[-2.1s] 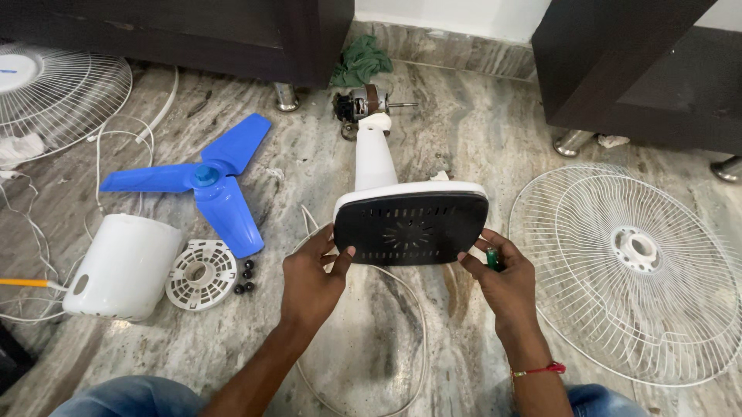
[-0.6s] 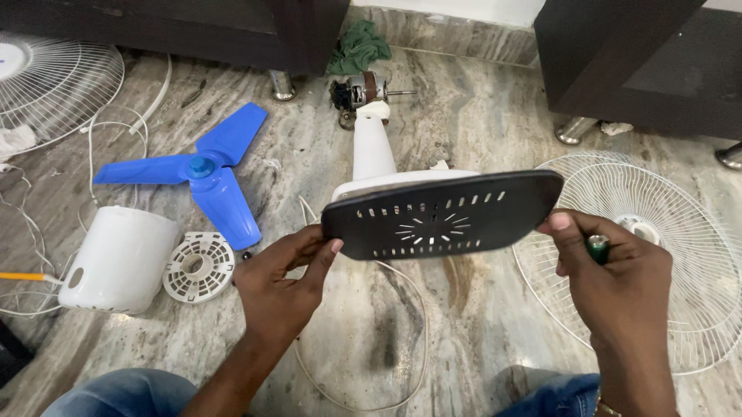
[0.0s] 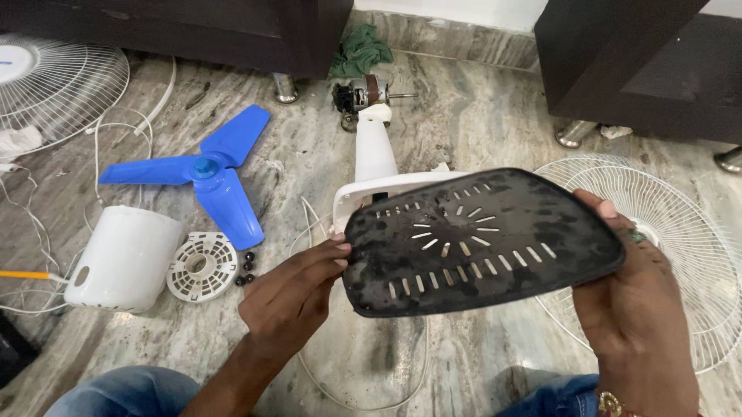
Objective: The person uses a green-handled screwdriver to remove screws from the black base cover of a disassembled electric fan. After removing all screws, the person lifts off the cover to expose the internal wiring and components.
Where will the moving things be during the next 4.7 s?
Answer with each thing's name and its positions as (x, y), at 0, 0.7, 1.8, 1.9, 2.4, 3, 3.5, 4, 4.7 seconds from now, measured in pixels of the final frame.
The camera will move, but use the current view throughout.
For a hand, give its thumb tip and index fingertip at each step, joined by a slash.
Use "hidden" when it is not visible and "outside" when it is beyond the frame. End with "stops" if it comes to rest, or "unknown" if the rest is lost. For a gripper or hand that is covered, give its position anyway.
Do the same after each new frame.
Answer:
black slotted base cover: (470, 241) (346, 217) (227, 183) (211, 173) (160, 169) (148, 184) (259, 128) (280, 154) (289, 157)
green-handled screwdriver: (636, 237) (490, 250) (389, 301) (389, 303) (395, 307) (397, 306) (398, 303) (399, 301) (424, 283)
left hand: (340, 260)/(339, 259) (235, 203)/(228, 188) (102, 178)/(94, 176) (94, 181)/(80, 172) (68, 199)/(62, 187) (65, 258)/(62, 257) (222, 172)/(224, 175) (259, 184)/(255, 183) (260, 176)/(270, 183)
right hand: (605, 209)/(579, 203) (457, 241)/(449, 221) (361, 297)/(353, 272) (362, 295)/(354, 273) (366, 292)/(360, 274) (372, 287)/(366, 274) (380, 278)/(377, 269) (380, 275)/(377, 268) (413, 257)/(412, 246)

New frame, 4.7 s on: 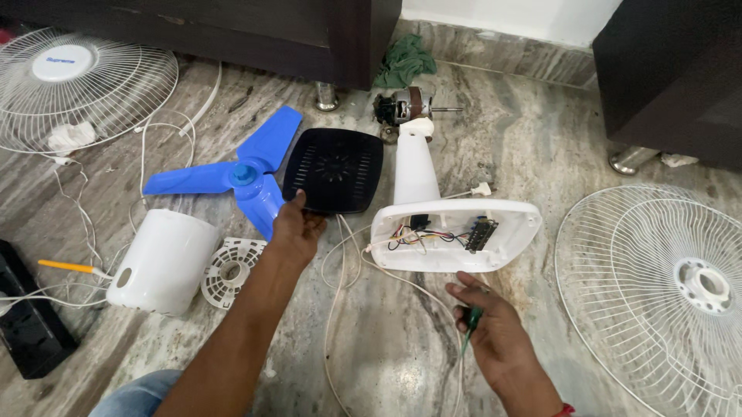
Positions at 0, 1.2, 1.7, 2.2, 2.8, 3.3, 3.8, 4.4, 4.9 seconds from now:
black slotted base cover: (333, 171) (329, 166) (422, 132) (538, 194) (592, 211) (581, 211) (657, 243) (596, 245) (585, 244)
green-handled screwdriver: (470, 321) (504, 318) (554, 312) (603, 314) (600, 319) (581, 319) (655, 345) (615, 315) (583, 291)
white fan stand with motor: (439, 218) (439, 218) (439, 218) (439, 218) (439, 218) (462, 225) stops
white wire fan grille with open hub: (699, 293) (699, 293) (699, 293) (699, 293) (699, 293) (699, 293) outside outside outside
left hand: (302, 189)/(311, 196) (288, 187)/(285, 187) (350, 189)/(350, 187) (457, 247)/(455, 238) (426, 235)/(413, 193) (392, 222)/(401, 198) (394, 224)/(401, 200) stops
right hand: (460, 292)/(457, 278) (490, 286)/(482, 275) (552, 264)/(533, 256) (582, 268)/(578, 267) (613, 281)/(614, 283) (586, 285)/(582, 278) (671, 311)/(674, 303) (669, 297)/(666, 292) (554, 287)/(572, 272)

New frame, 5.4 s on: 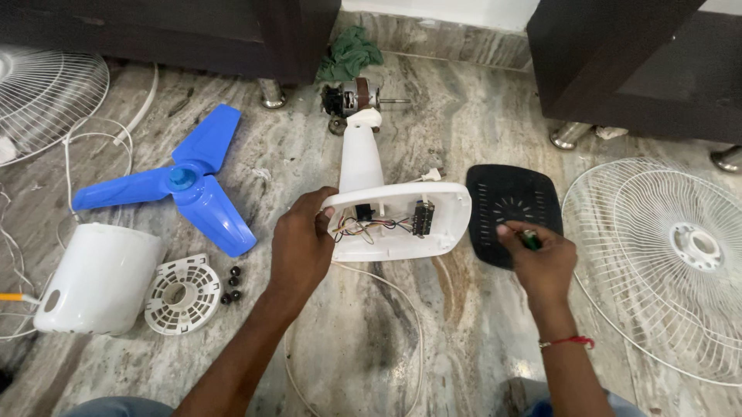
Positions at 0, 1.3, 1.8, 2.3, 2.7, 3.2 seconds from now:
green-handled screwdriver: (529, 240) (480, 257) (481, 257) (479, 259) hidden hidden
left hand: (327, 212)/(334, 190) (303, 216)/(317, 228) (316, 254)/(311, 224) (317, 249)/(314, 227) (313, 246)/(317, 224) (319, 246)/(318, 220)
right hand: (502, 230)/(511, 227) (483, 218)/(463, 214) (482, 218)/(462, 215) (476, 221)/(459, 231) (470, 225)/(463, 217) (471, 223)/(464, 215)

